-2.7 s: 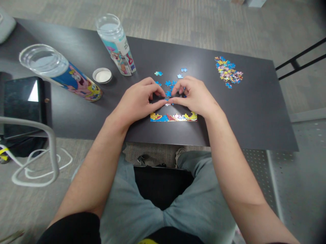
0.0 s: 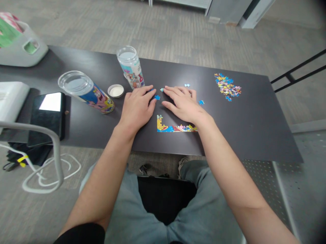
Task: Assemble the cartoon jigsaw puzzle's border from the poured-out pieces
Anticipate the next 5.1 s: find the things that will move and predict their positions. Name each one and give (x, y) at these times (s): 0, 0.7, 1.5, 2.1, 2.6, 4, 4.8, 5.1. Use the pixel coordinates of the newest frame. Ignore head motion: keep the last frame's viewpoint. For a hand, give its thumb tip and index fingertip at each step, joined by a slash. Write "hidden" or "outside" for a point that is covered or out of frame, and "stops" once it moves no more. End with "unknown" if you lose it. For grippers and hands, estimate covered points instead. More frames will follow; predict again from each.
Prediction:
blue and green puzzle piece: (162, 89) (163, 110) (163, 111) (162, 112) (160, 114) stops
pink and blue puzzle piece: hidden hidden hidden hidden hidden hidden (178, 108) (184, 106)
blue puzzle piece: (157, 98) (157, 99) (157, 99) (157, 99) (157, 99) (157, 99) (170, 104) (168, 101)
blue puzzle piece: hidden hidden (150, 91) (150, 91) (150, 91) (150, 91) (166, 96) (165, 97)
left hand: (153, 100)/(159, 92) (154, 103)/(158, 96) (160, 110)/(162, 111) (159, 109)/(158, 112) (160, 119)/(157, 115) (158, 113)/(155, 108) (171, 113)/(172, 99) (171, 116)/(173, 104)
right hand: (164, 103)/(160, 92) (167, 110)/(164, 109) (167, 111)/(165, 109) (166, 111)/(163, 110) (164, 111)/(159, 112) (164, 107)/(162, 108) (181, 111)/(177, 107) (188, 111)/(182, 107)

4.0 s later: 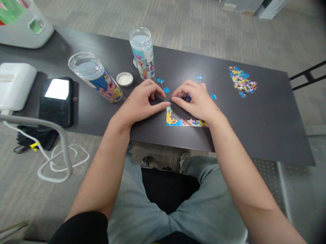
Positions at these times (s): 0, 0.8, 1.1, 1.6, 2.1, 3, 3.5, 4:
pink and blue puzzle piece: hidden (187, 101) (194, 100) hidden hidden hidden hidden hidden
blue puzzle piece: (167, 90) (180, 96) (178, 92) (180, 92) (181, 93) (183, 95) (181, 96) (182, 99)
blue puzzle piece: (160, 81) (176, 87) (175, 88) (175, 89) stops
left hand: (167, 105)/(164, 99) (181, 106)/(182, 91) (180, 109)/(182, 97) (178, 108)/(179, 94) (180, 112)/(182, 97) (179, 113)/(181, 96) (181, 113)/(181, 103) (180, 110)/(182, 97)
right hand: (173, 99)/(171, 100) (191, 104)/(187, 99) (197, 105)/(192, 100) (184, 102)/(179, 95) (187, 102)/(180, 96) (188, 102)/(182, 100) stops

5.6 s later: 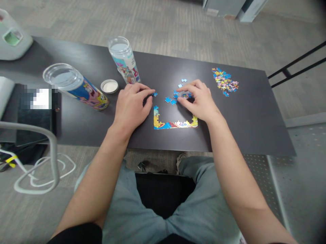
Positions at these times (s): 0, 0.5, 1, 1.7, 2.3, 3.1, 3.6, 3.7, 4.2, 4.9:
blue puzzle piece: (184, 80) (184, 80) (184, 80) (184, 80) (168, 85) stops
blue puzzle piece: (155, 94) (167, 98) hidden hidden hidden (165, 99) (165, 99) (165, 100) (165, 100) (167, 104)
left hand: (150, 97)/(157, 94) (169, 114)/(171, 101) (165, 111)/(166, 98) (158, 104)/(160, 102) (158, 104)/(161, 100) (163, 108)/(168, 98) (168, 113)/(171, 102) (168, 114)/(170, 102) (160, 106)/(165, 101) (165, 109)/(170, 104)
right hand: (180, 98)/(175, 92) (182, 97)/(176, 94) (182, 96)/(178, 93) (188, 98)/(187, 88) (172, 98)/(169, 85) (182, 107)/(178, 103) (201, 95)/(198, 92) (203, 94)/(201, 90) (195, 100)/(197, 97) (193, 98)/(197, 97)

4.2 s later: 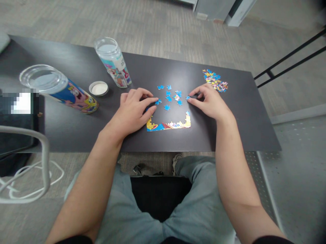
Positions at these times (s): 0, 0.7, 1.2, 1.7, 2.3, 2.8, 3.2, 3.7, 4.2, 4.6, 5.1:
blue puzzle piece: (188, 98) (185, 100) (174, 101) (158, 106) (156, 104) (157, 104) (164, 102) stops
blue puzzle piece: (158, 102) (160, 106) (155, 107) (149, 110) (149, 110) (149, 110) (149, 110) (157, 104) (159, 104) stops
left hand: (152, 108)/(158, 103) (158, 111)/(163, 105) (161, 111)/(163, 98) (156, 108)/(157, 105) (155, 108)/(156, 105) (155, 106)/(155, 105) (148, 101)/(150, 100) (152, 107)/(155, 107) (160, 116)/(163, 110) (152, 104)/(157, 100) (150, 105)/(154, 103)
right hand: (188, 101)/(189, 98) (186, 99)/(189, 98) (172, 101)/(177, 96) (157, 104)/(159, 99) (164, 107)/(162, 102) (169, 102)/(166, 100) (166, 105)/(164, 101) (178, 99)/(176, 97) (186, 89)/(185, 87) (183, 88)/(177, 83) (185, 92)/(181, 90)

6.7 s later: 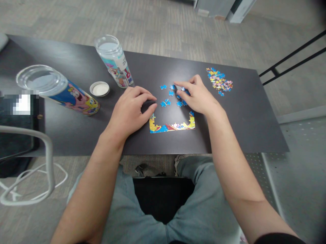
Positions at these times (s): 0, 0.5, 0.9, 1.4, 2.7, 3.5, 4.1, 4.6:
blue puzzle piece: hidden (179, 96) (179, 96) (178, 93) (197, 97) (192, 109) (192, 112) (191, 112)
right hand: (174, 94)/(173, 85) (186, 90)/(184, 88) (186, 95)/(188, 92) (177, 97)/(176, 92) (189, 102)/(193, 98) (186, 111)/(194, 104) (185, 113)/(189, 104) (178, 106)/(177, 99)

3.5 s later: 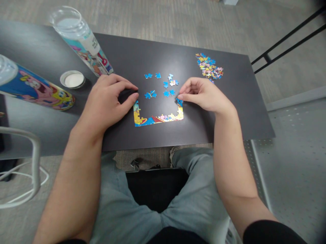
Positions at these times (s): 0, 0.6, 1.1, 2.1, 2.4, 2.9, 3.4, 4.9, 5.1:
blue puzzle piece: (166, 85) (166, 85) (166, 85) (161, 84) (179, 96) (178, 96) hidden (179, 95) (179, 95)
left hand: (136, 95)/(140, 93) (136, 96)/(140, 93) (136, 95)/(140, 94) (137, 96)/(142, 94) (137, 96)/(143, 94) (137, 97)/(141, 95) (142, 101)/(144, 93) (161, 117)/(163, 100) (154, 108)/(156, 93)
right hand: (172, 101)/(182, 95) (172, 104)/(177, 94) (166, 97)/(165, 89) (160, 88)/(163, 84) (173, 95)/(181, 89) (171, 97)/(180, 91) (167, 95)/(167, 90) (178, 81)/(177, 77) (181, 84)/(180, 79)

